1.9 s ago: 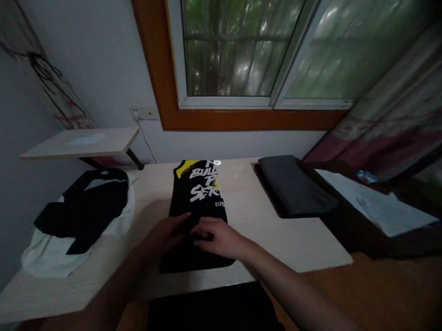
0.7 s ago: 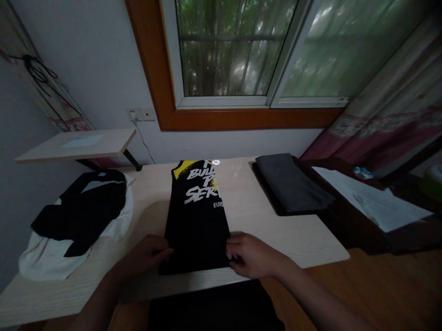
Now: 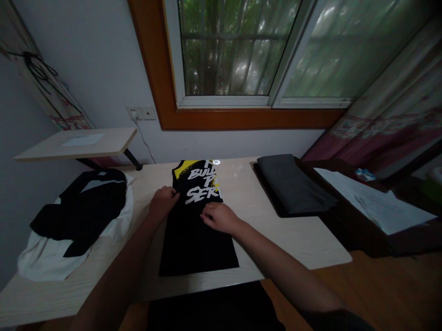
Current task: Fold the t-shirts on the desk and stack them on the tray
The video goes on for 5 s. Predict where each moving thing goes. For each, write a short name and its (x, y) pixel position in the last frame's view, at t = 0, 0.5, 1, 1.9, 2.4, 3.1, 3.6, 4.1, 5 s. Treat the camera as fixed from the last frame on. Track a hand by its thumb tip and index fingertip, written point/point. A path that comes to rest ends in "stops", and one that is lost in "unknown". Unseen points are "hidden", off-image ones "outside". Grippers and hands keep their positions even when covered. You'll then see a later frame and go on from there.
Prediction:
left hand: (177, 195)/(176, 195) (170, 195)/(169, 196) (178, 189)/(177, 190) (176, 179)/(175, 172) (177, 173)/(175, 166) (177, 169)/(174, 163) (174, 170)/(172, 164) (173, 171)/(168, 165) (168, 193)/(171, 183)
right hand: (203, 217)/(205, 219) (203, 219)/(204, 219) (203, 220)/(204, 219) (200, 225)/(197, 223) (178, 250)/(170, 248) (166, 256)/(165, 258) (159, 259)/(156, 262) (160, 260)/(154, 265) (176, 241)/(169, 237)

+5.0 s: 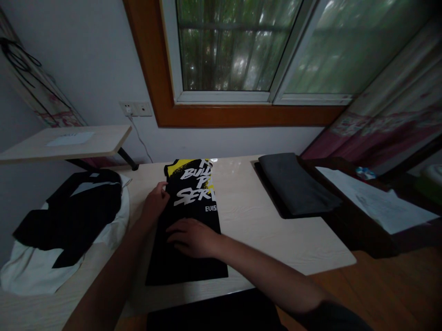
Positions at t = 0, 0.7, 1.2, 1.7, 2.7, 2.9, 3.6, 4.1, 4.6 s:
black t-shirt with white and yellow print: (190, 210) (190, 211) (189, 212) (189, 211) (189, 211) (190, 210) (192, 200) stops
left hand: (166, 194)/(169, 184) (171, 188)/(175, 180) (176, 189)/(175, 179) (173, 184)/(172, 174) (167, 223)/(163, 218) (167, 225)/(166, 220) (171, 215)/(167, 210) (168, 219)/(165, 222) (167, 217)/(166, 207)
right hand: (176, 247)/(168, 243) (181, 260)/(171, 244) (181, 272)/(169, 255) (181, 276)/(168, 263) (200, 228)/(192, 222) (207, 216)/(201, 204) (209, 200)/(204, 190) (205, 216)/(198, 212) (163, 268)/(158, 251)

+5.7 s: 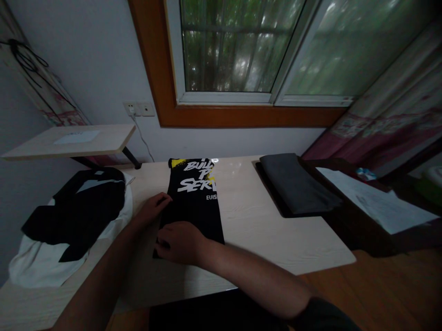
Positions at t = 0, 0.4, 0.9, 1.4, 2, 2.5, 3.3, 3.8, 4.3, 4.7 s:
black t-shirt with white and yellow print: (192, 198) (189, 198) (189, 198) (189, 199) (191, 199) (190, 200) (193, 211) (193, 210) (195, 213) (196, 224)
left hand: (170, 199)/(171, 201) (166, 200)/(167, 198) (166, 201)/(166, 191) (161, 204)/(169, 199) (171, 208)/(178, 200) (166, 207)/(172, 203) (168, 210)/(168, 214) (167, 205)/(170, 205) (170, 209)/(165, 217) (170, 212)/(168, 223)
right hand: (156, 247)/(162, 246) (159, 251)/(155, 245) (160, 252)/(152, 251) (158, 272)/(152, 273) (198, 229)/(191, 215) (207, 249)/(198, 228) (213, 248)/(211, 243) (214, 199)/(213, 191) (218, 202)/(215, 199) (221, 214)/(221, 215)

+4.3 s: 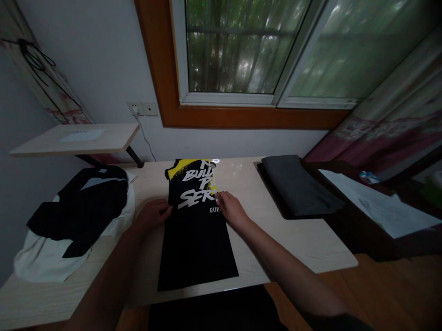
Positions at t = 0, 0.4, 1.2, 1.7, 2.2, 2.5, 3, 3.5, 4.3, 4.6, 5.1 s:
black t-shirt with white and yellow print: (196, 212) (197, 224) stops
left hand: (172, 208)/(167, 216) (172, 211)/(170, 222) (171, 201)/(173, 194) (171, 198)/(175, 191) (173, 189)/(170, 179) (173, 186)/(168, 177) (174, 194)/(172, 182) (173, 196)/(173, 183) (174, 198)/(176, 183) (173, 197)/(176, 185) (170, 197)/(171, 186)
right hand: (219, 203)/(216, 199) (223, 214)/(222, 215) stops

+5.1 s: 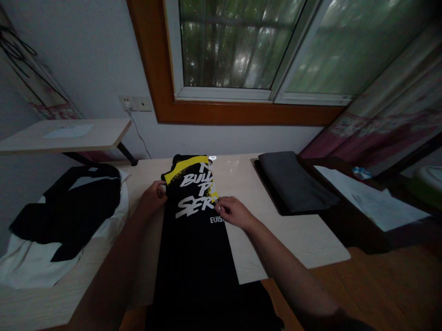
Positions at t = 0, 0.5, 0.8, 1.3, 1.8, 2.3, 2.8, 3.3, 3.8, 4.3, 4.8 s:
left hand: (165, 195)/(166, 185) (168, 195)/(168, 186) (166, 196)/(166, 187) (175, 202)/(180, 202) (166, 192)/(169, 184) (165, 197)/(167, 189) (161, 194)/(164, 198) (186, 197)/(189, 186) (178, 194)/(175, 182) (167, 193)/(168, 182) (163, 192)/(169, 183)

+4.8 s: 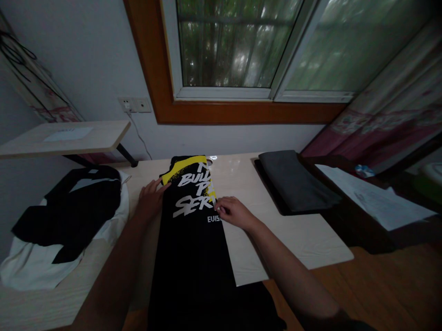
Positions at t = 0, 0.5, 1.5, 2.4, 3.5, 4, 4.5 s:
black t-shirt with white and yellow print: (191, 222) (191, 221) (194, 216) (194, 212) (191, 221) stops
left hand: (163, 193)/(169, 184) (162, 207)/(171, 199) (165, 233)/(176, 230) (167, 218)/(174, 198) (171, 195)/(163, 181) (168, 192)/(166, 181) (168, 189)/(171, 182)
right hand: (221, 212)/(215, 211) (222, 212)/(213, 205) (218, 223)/(214, 224) (220, 210)/(210, 188) (210, 189)/(208, 179) (213, 184)/(208, 183) (212, 181)/(207, 179)

